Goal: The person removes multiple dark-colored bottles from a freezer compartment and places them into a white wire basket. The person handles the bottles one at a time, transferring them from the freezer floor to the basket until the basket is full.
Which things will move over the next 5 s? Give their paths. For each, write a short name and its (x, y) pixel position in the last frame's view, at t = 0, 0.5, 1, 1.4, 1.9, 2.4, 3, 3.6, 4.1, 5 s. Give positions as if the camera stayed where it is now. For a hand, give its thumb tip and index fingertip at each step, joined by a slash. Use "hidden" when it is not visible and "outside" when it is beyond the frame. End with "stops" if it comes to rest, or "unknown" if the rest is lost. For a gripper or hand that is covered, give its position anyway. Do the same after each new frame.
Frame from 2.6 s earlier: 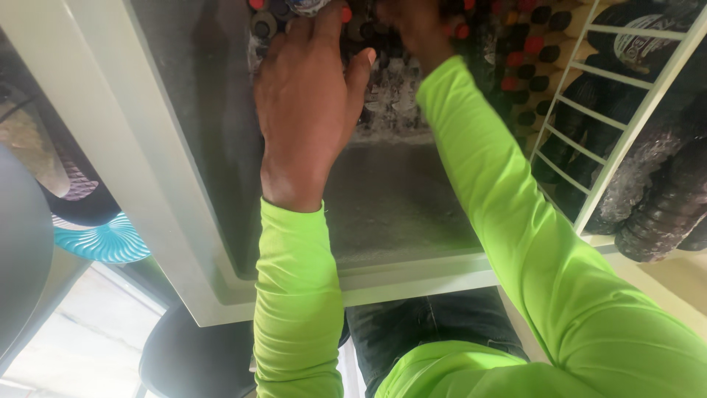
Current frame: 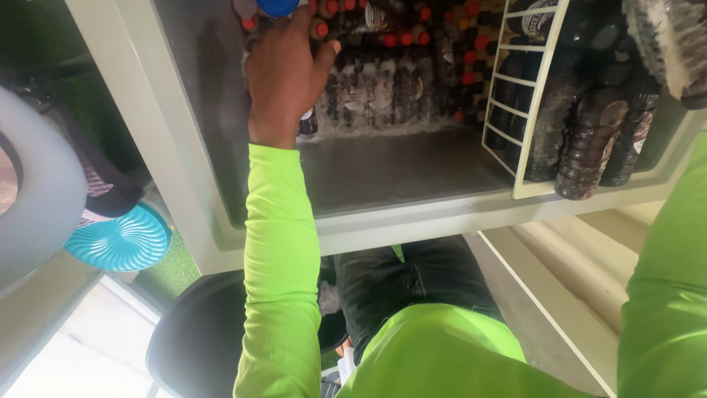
frost-covered dark bottle: hidden (660, 50) (650, 33) stops
dark drink bottle with red cap: (308, 113) (308, 113) (308, 113) (308, 113) (309, 106) (310, 99) hidden hidden hidden (339, 44)
left hand: (334, 48)/(310, 8) (330, 47)/(311, 7) (320, 26)/(299, 15) (281, 4)/(265, 26) (273, 2)/(255, 20) (281, 2)/(262, 20) (298, 3)/(279, 7) outside outside/(246, 9) outside/(274, 6)

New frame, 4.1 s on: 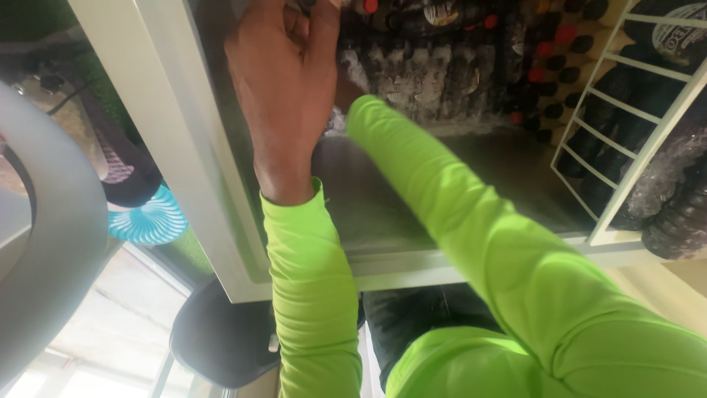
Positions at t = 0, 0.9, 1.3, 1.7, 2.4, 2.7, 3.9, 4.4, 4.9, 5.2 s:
dark drink bottle with red cap: hidden (391, 30) (376, 21) (370, 39) stops
dark drink bottle with black cap: outside outside outside outside outside outside outside outside (690, 235) (674, 245)
left hand: outside/(307, 15) outside/(340, 9) (349, 28)/(335, 14) (339, 48)/(322, 37) (358, 66)/(358, 52) outside (459, 229)/(453, 202) (542, 274)/(531, 244) (592, 292)/(587, 255) (627, 326)/(619, 280)
right hand: (290, 62)/(291, 58) (435, 19)/(444, 6) (415, 27)/(417, 12) (426, 96)/(427, 75) (505, 233)/(516, 210) (504, 237)/(523, 225) (590, 320)/(595, 308) (685, 238)/(701, 216) outside/(685, 268) (658, 323)/(638, 295)

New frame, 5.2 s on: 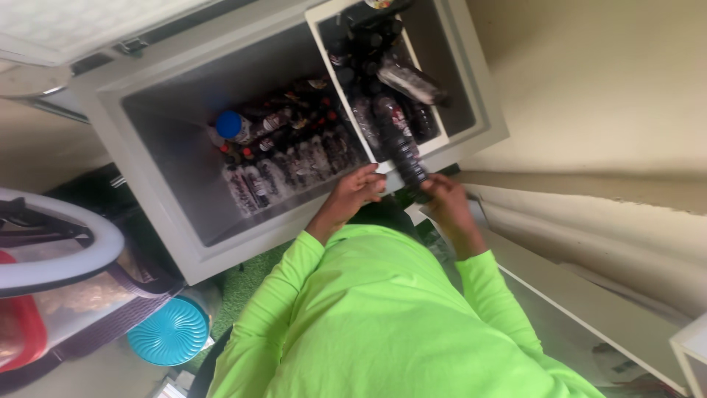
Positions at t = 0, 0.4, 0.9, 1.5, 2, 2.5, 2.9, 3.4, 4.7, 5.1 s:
dark drink bottle with black cap: (400, 142) (308, 164) (267, 181) (252, 167) (247, 174) (253, 171) hidden hidden (243, 168) (243, 168)
dark drink bottle with black cap: (378, 6) (378, 6) (378, 6) hidden hidden hidden hidden (389, 1) (257, 163) (257, 166)
left hand: (378, 181)/(379, 167) (306, 174)/(306, 160) (271, 189)/(262, 171) (261, 169)/(248, 163) (263, 185)/(253, 186) (265, 181)/(258, 183) (263, 149)/(249, 151) (384, 11)/outside (275, 165)/(249, 156) (274, 169)/(250, 146)
right hand: (424, 182)/(420, 177) (421, 121)/(439, 100) (440, 103)/(452, 93) (335, 184)/(331, 173) (324, 181)/(329, 170) (322, 178)/(326, 168) (320, 182)/(328, 173) (319, 198)/(323, 183) (314, 181)/(319, 170) (316, 179)/(321, 170)

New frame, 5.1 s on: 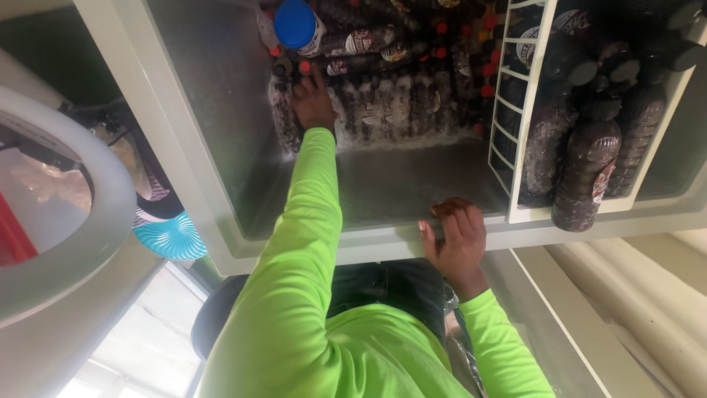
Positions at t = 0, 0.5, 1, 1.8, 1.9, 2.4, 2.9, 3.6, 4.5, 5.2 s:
dark drink bottle with black cap: hidden hidden outside (342, 110) (326, 98) (334, 104) (337, 105) (341, 109) hidden hidden
dark drink bottle with black cap: hidden hidden hidden outside outside outside outside outside outside (582, 199)
left hand: (334, 117)/(312, 76) (359, 78)/(338, 46) outside (343, 97)/(331, 88) (341, 91)/(325, 81) (349, 107)/(336, 103) (354, 114)/(329, 102) (355, 107)/(348, 91) (349, 132)/(351, 118) (348, 136)/(361, 115)
right hand: (423, 219)/(434, 207) (421, 224)/(435, 214) (415, 239)/(428, 232) (409, 231)/(420, 224) (410, 226)/(420, 219) (420, 217)/(430, 208) (425, 215)/(435, 207) (417, 223)/(430, 214) (649, 13)/outside (580, 211)/(604, 187)

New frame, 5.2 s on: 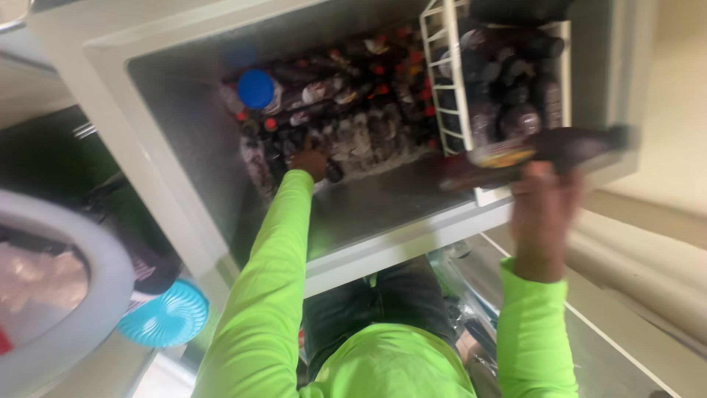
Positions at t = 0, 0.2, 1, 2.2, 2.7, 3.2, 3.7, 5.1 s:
dark drink bottle with black cap: (530, 155) (395, 149) (334, 144) (326, 143) stops
dark drink bottle with black cap: (519, 42) (519, 42) hidden hidden (536, 22) (676, 70) (369, 120) (339, 134)
left hand: (323, 165)/(331, 145) (321, 163)/(332, 147) (320, 161)/(321, 152) (331, 167)/(333, 156) (325, 164)/(327, 157) (331, 163)/(333, 156) (338, 163)/(334, 153) (334, 155)/(334, 137)
right hand: (531, 163)/(543, 141) (390, 163)/(401, 133) (337, 150)/(340, 141) (514, 57)/(516, 54) (547, 35)/(561, 20) outside (361, 111)/(374, 99) (424, 109)/(415, 100)

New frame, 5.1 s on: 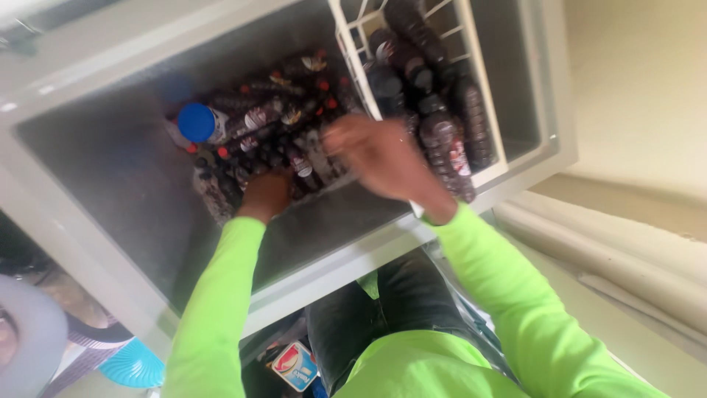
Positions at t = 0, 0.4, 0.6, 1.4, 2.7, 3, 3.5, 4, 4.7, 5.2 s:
dark drink bottle with black cap: (399, 57) (404, 63) (402, 56) (434, 228) (320, 152) (324, 154) (328, 164) (334, 179) stops
dark drink bottle with black cap: (384, 84) (384, 84) (384, 84) (384, 84) (384, 84) (384, 84) (384, 84) (396, 81) (482, 47) (454, 169)
left hand: (289, 190)/(288, 171) (297, 253)/(282, 238) (316, 260)/(301, 251) (417, 298)/(389, 249) (278, 253)/(260, 253) (282, 252)/(262, 254) (285, 255)/(262, 255) (284, 257)/(267, 258) (287, 259)/(269, 262) (305, 259)/(272, 250)
right hand: (340, 148)/(331, 141) (410, 83)/(427, 56) (403, 77)/(420, 52) (504, 148)/(490, 166) (308, 150)/(319, 134) (315, 153)/(325, 138) (295, 201)/(297, 188) (391, 101)/(381, 84) (549, 56)/(540, 40) (530, 181)/(511, 170)

